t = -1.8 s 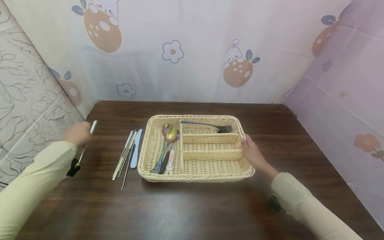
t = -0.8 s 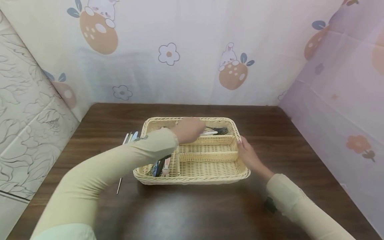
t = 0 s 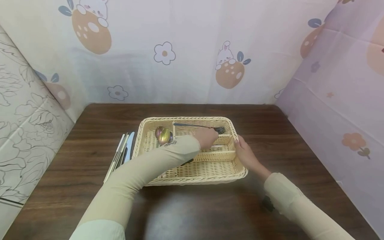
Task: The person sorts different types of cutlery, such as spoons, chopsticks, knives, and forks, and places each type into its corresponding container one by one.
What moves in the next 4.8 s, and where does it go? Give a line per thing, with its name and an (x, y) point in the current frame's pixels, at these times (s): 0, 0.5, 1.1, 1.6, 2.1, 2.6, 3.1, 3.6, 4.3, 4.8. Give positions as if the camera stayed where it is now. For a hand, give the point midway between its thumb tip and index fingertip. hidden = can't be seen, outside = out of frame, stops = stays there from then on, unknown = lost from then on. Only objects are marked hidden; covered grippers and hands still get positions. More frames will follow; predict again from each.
white-handled metal chopstick: (115, 155) (115, 155) (115, 155) (115, 155) (112, 156) (110, 138) (173, 122) (204, 141) (204, 148) (203, 148)
left hand: (218, 143) (217, 144) (134, 126) (118, 149) (120, 149) (121, 134) (182, 124) (215, 142) (218, 148) (192, 132)

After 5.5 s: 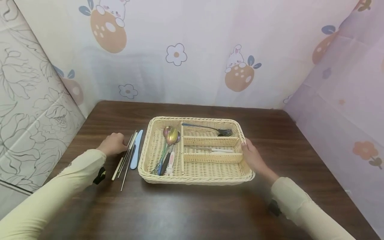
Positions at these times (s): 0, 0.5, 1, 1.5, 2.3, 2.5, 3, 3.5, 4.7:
pale gold chopstick: (123, 157) (119, 157) (139, 126) (202, 135) (211, 149) (210, 150) stops
silver metal chopstick: (126, 156) (126, 156) (126, 156) (126, 156) (126, 156) (126, 156) (126, 156) (126, 156) (139, 128)
left hand: (128, 149) (129, 149) (153, 126) (213, 138) (226, 152) (227, 152) (190, 130) (134, 141) (147, 128)

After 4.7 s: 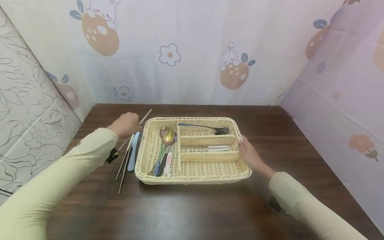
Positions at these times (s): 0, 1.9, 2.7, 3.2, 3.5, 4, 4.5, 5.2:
silver metal chopstick: (135, 129) (204, 146) stops
cream-handled metal chopstick: (125, 157) (125, 157) (125, 157) (120, 155) (130, 133) (201, 133) (207, 145) (204, 147)

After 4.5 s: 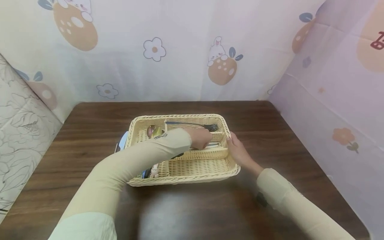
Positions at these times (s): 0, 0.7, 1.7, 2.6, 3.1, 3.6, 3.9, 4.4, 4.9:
silver metal chopstick: hidden hidden (105, 170) (168, 125) (199, 141) (198, 146) (193, 145) stops
left hand: (207, 145) (199, 142) (114, 157) (183, 127) (216, 142) (220, 145) (216, 143) (148, 126) (121, 149)

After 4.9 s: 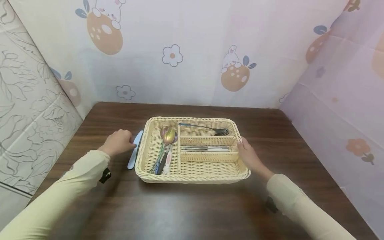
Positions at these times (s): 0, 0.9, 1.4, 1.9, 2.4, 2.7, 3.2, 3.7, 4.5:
light blue plastic knife: (135, 149) (133, 150) (128, 139) (145, 126) (170, 129) (181, 133) (197, 141) (209, 151) (215, 159)
left hand: (137, 147) (139, 151) (130, 143) (145, 131) (168, 131) (179, 134) (197, 144) (210, 154) (216, 161)

